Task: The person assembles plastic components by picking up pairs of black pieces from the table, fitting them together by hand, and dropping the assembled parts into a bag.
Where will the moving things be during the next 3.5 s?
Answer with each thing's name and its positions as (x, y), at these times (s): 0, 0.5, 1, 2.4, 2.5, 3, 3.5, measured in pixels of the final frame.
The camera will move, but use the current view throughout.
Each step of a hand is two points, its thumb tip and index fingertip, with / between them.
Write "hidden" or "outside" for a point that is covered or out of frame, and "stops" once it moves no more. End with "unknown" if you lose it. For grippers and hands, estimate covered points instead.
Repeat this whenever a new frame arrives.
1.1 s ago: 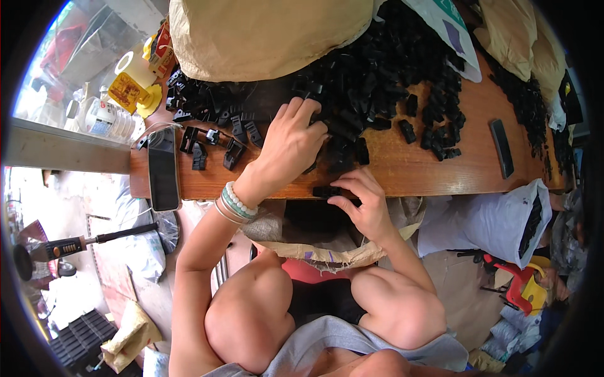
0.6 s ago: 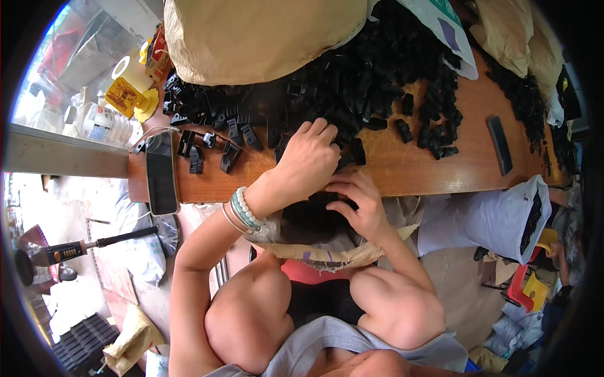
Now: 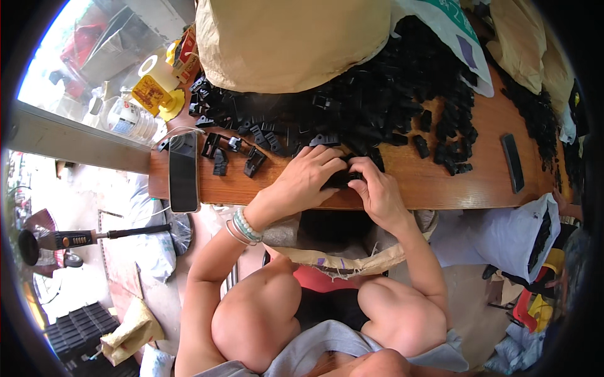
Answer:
black plastic housing: (343, 177) (393, 172) (390, 182) hidden hidden hidden hidden
black plastic housing: hidden hidden hidden (380, 172) (381, 174) (375, 193) (369, 197)
left hand: (330, 189)/(341, 168) (353, 180)/(354, 160) (367, 176)/(354, 165) (347, 157)/(357, 146) (348, 154)/(357, 147) (364, 196)/(367, 177) (361, 204)/(357, 190)
right hand: (345, 182)/(352, 171) (398, 177)/(395, 168) (397, 183)/(395, 175) (386, 180)/(384, 163) (388, 181)/(388, 165) (377, 197)/(379, 184) (372, 200)/(375, 189)

